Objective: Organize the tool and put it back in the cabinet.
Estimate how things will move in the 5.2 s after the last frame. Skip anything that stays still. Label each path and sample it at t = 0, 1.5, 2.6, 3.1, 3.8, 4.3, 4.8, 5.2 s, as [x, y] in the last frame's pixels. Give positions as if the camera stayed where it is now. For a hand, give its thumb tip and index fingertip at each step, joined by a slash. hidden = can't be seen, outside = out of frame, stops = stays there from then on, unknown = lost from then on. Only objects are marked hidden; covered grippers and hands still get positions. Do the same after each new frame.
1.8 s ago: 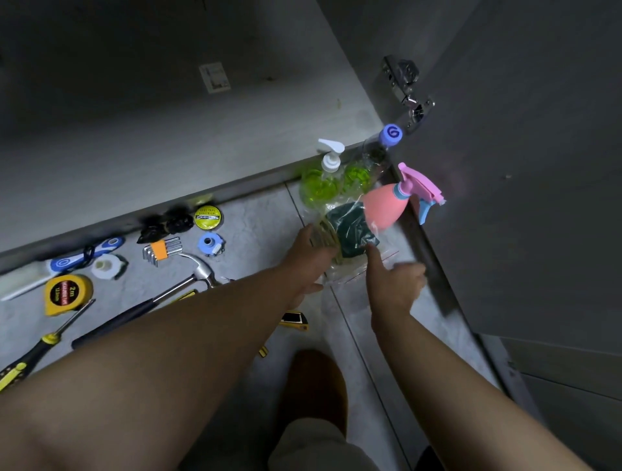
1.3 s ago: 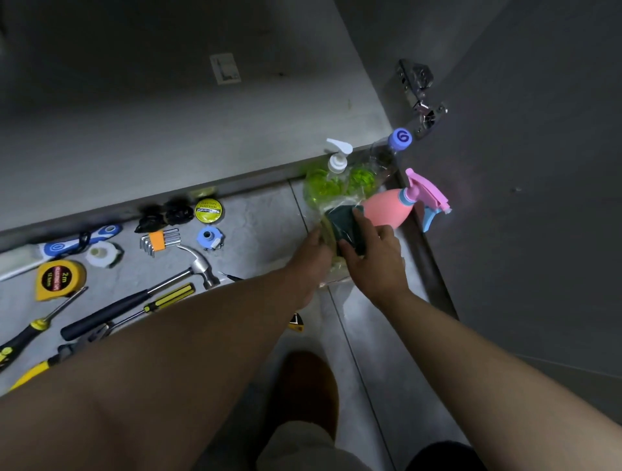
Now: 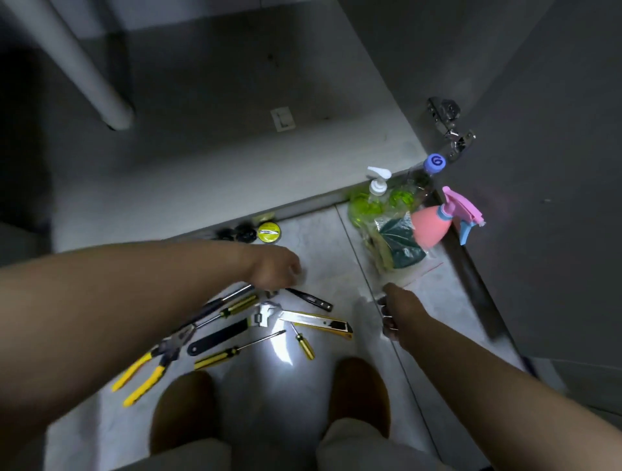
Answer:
small tape roll with yellow label: [269, 232] [296, 249] [432, 285] stops
black plastic pipe fitting: [236, 234] [238, 251] [341, 291] [380, 321] [406, 305] stops
blue and white brush: [155, 266] [155, 266] [155, 266] [155, 266] [155, 266] [155, 266] [157, 266] [138, 281]
left hand: [296, 276]/[298, 273] [232, 267]/[233, 262] [333, 308]/[337, 297] [335, 322]/[336, 312] [253, 273]/[256, 254] [190, 290]/[194, 265] [144, 295]/[137, 268] [141, 294]/[132, 284]
right hand: [383, 290]/[378, 303] [299, 252]/[294, 244] [412, 307]/[414, 309] [379, 308]/[375, 322] [334, 328]/[339, 317] [312, 331]/[312, 305] [258, 303]/[251, 296] [229, 327]/[228, 324]

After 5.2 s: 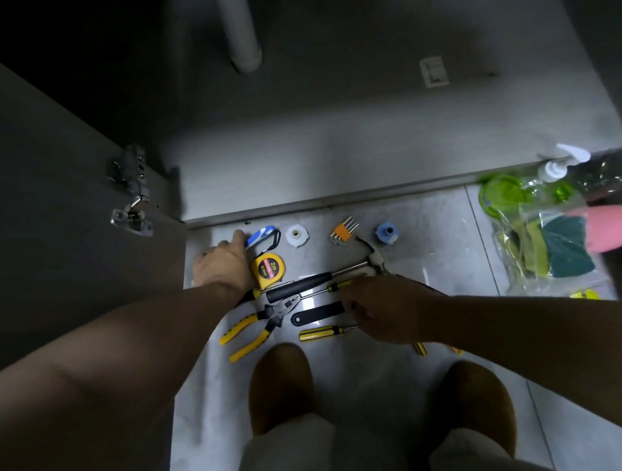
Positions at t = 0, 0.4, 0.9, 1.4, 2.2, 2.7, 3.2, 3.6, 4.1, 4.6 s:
small tape roll with yellow label: [585, 295] [585, 295] [585, 295] [585, 295] [585, 295] [602, 296] stops
black plastic pipe fitting: [565, 322] [565, 322] [565, 322] [565, 322] [561, 318] [550, 311] stops
blue and white brush: [249, 241] [368, 287] [461, 318] [617, 377] [577, 366] stops
blue plastic tap connector: [387, 233] [387, 233] [387, 233] [387, 233] [387, 233] [387, 233] [387, 233] [418, 221] [458, 206] [458, 205]
white plastic tap connector: [296, 235] [296, 235] [296, 235] [296, 235] [296, 235] [296, 235] [311, 240] [323, 244] [333, 241] [418, 251]
left hand: [250, 254]/[241, 243] [369, 294]/[363, 289] [430, 306]/[428, 297] [446, 297]/[446, 291] [423, 305]/[431, 305] [414, 315]/[424, 303] [330, 261]/[336, 226] [331, 262]/[326, 230] [343, 250]/[334, 242] [422, 240]/[414, 253]
right hand: [352, 308]/[348, 304] [377, 298]/[371, 257] [441, 331]/[442, 304] [563, 358]/[576, 368] [539, 316]/[557, 318] [560, 332]/[573, 301] [448, 295]/[437, 278] [390, 243]/[377, 232] [472, 214]/[460, 212] [437, 265]/[436, 239]

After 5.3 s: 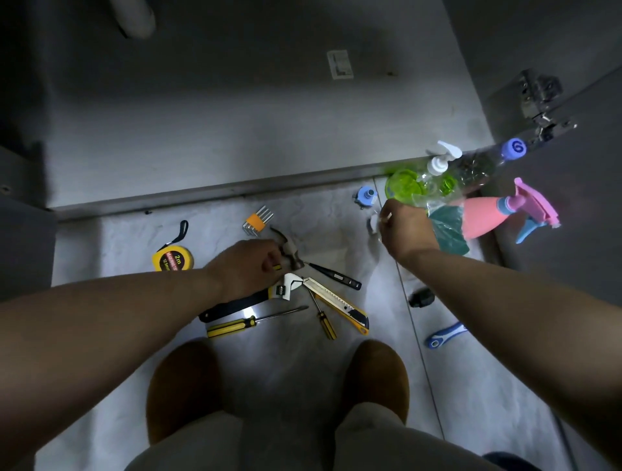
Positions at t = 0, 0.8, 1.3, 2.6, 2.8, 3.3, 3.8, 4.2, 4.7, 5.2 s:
claw hammer with black handle: [289, 253] [244, 265] [187, 258] [70, 303] [54, 307] [54, 307] [54, 307] [54, 307] [71, 298] [41, 278]
yellow-handled pliers: [165, 336] [165, 336] [165, 336] [165, 336] [165, 336] [168, 327] [152, 301] [159, 289] [153, 290] [150, 283]
yellow tape measure: [173, 259] [173, 259] [173, 259] [173, 259] [173, 259] [173, 254] [249, 239] [293, 234] stops
screwdriver with thick black and yellow grip: hidden hidden [4, 334] [4, 334] [4, 334] [99, 320] [212, 289] [246, 276] [270, 266] [270, 266]
hex key set in orange holder: [257, 221] [257, 221] [257, 221] [257, 221] [257, 221] [257, 221] [265, 213] [272, 209] stops
left hand: [276, 271]/[279, 265] [227, 275]/[235, 261] [184, 272]/[183, 265] [109, 315]/[104, 306] [134, 311]/[112, 304] [177, 339]/[165, 319] [144, 316]/[141, 321] [157, 293]/[155, 298] [122, 344]/[101, 321] [109, 311]/[105, 295]
right hand: [389, 220]/[386, 217] [322, 298]/[327, 287] [311, 283]/[308, 282] [231, 315]/[232, 320] [221, 314]/[213, 300] [194, 297]/[145, 267] [268, 292]/[243, 255] [272, 290]/[271, 262] [178, 345]/[166, 322] [179, 328]/[173, 304]

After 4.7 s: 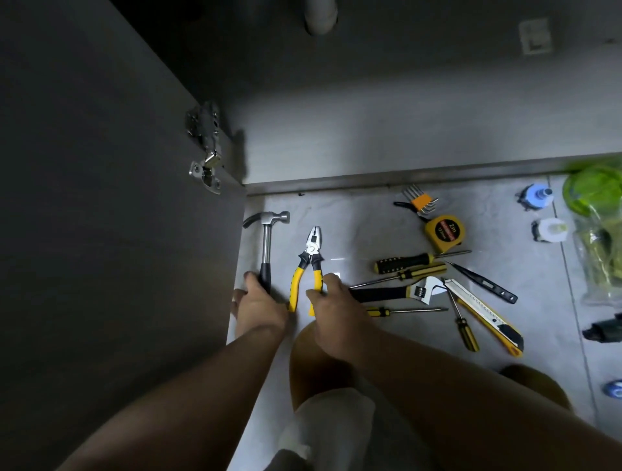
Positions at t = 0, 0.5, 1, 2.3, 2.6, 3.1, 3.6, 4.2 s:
claw hammer with black handle: [265, 260] [261, 240] [266, 247] stops
yellow-handled pliers: [309, 265] [305, 258] [306, 253] [293, 248] [293, 248] [292, 239] stops
adjustable wrench with black handle: [397, 292] [397, 292] [397, 292] [385, 274] [352, 246] [328, 255] [321, 244] [324, 237]
screwdriver with thick black and yellow grip: [416, 260] [416, 260] [416, 260] [416, 260] [416, 260] [416, 260] [416, 260] [403, 264]
left hand: [273, 306]/[258, 283] [267, 276]/[266, 262] [328, 277]/[301, 248] [390, 281]/[392, 279] [353, 242]/[367, 251] [303, 259]/[300, 239] [302, 273]/[299, 233] [363, 271]/[368, 245]
right hand: [322, 318]/[311, 295] [322, 303]/[317, 280] [382, 310]/[376, 287] [401, 270]/[399, 264] [371, 244]/[368, 250] [322, 273]/[329, 282] [312, 282]/[327, 260] [430, 274]/[429, 277]

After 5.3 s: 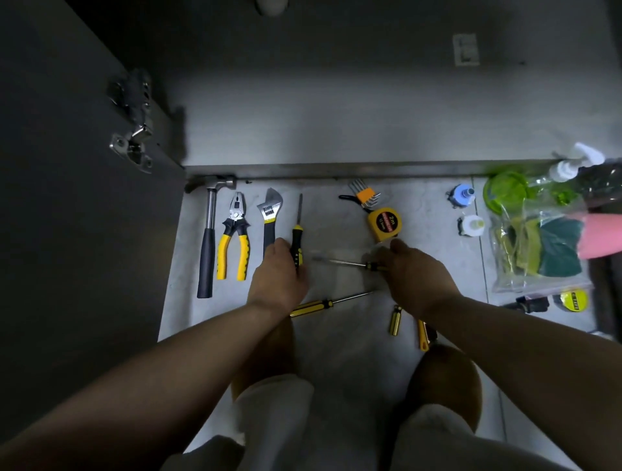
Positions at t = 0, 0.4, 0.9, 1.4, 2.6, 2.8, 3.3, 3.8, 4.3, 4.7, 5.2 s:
screwdriver with thick black and yellow grip: [297, 236] [295, 235] [296, 238] [296, 238] [283, 234] [283, 234] [279, 231] [282, 222] stops
long yellow striped screwdriver: [369, 265] [331, 254] [315, 249] [312, 248] [301, 242] [301, 242] [301, 242] [301, 242] [299, 242] [295, 242] [300, 219]
long yellow striped screwdriver: [328, 303] [328, 303] [328, 303] [328, 303] [328, 303] [328, 303] [331, 294] [322, 250] [318, 242] [307, 240] [328, 244]
short yellow screwdriver: [396, 319] [396, 319] [396, 319] [396, 319] [396, 319] [396, 319] [396, 319] [396, 319] [396, 319] [396, 319] [399, 280]
left hand: [304, 262]/[293, 250] [304, 255]/[286, 253] [269, 253]/[276, 227] [262, 253]/[266, 219] [290, 261]/[282, 232] [292, 259]/[280, 228] [288, 263]/[288, 233] [290, 263]/[288, 238] [300, 280]/[302, 240] [297, 283]/[302, 240] [311, 288]/[309, 236]
right hand: [389, 277]/[374, 254] [341, 269]/[343, 273] [325, 263]/[328, 259] [311, 265]/[321, 257] [301, 259]/[310, 249] [309, 274]/[316, 264] [336, 298]/[324, 279] [335, 268]/[316, 242] [317, 276]/[328, 265] [310, 272]/[321, 263] [355, 283]/[367, 282]

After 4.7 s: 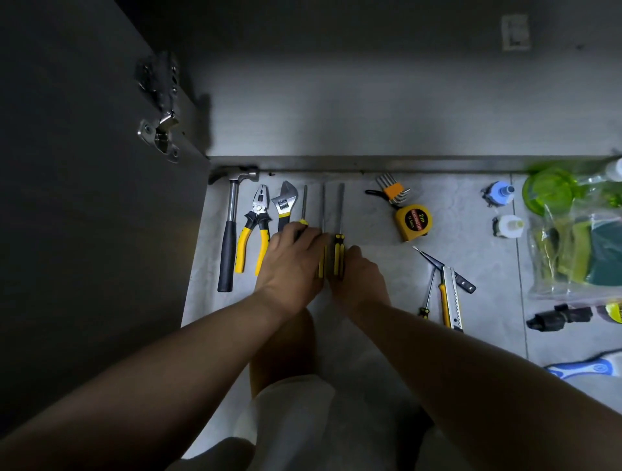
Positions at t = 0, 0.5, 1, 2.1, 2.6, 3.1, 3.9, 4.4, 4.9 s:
yellow tape measure: [414, 221] [414, 221] [414, 221] [418, 217] [452, 192] [451, 183] stops
long yellow striped screwdriver: [322, 239] [330, 215] stops
long yellow striped screwdriver: [339, 239] [369, 246] stops
short yellow screwdriver: [426, 306] [433, 283] [382, 285] [382, 256] [382, 256] [382, 256] [382, 256] [382, 256] hidden
yellow utility knife: [451, 299] [451, 299] [451, 299] [451, 299] [451, 299] [451, 299] [489, 292] [469, 275] [430, 225]
black voltage tester pen: [448, 271] [448, 271] [448, 271] [448, 271] [448, 271] [448, 271] [448, 271] [441, 266] [386, 242]
left hand: [320, 281]/[327, 236] [334, 287]/[335, 233] [341, 277]/[345, 240] [371, 239]/[384, 212] [378, 229]/[402, 186] [378, 235]/[388, 195] [401, 279]/[408, 260] [391, 269]/[393, 251] [360, 227]/[375, 218]
right hand: [333, 270]/[345, 261] [381, 284]/[393, 283] [380, 297]/[385, 288] [415, 233]/[419, 201] [451, 222]/[448, 182] [440, 239]/[439, 190] [404, 285]/[411, 293] [445, 276]/[458, 264] [390, 260]/[395, 250]

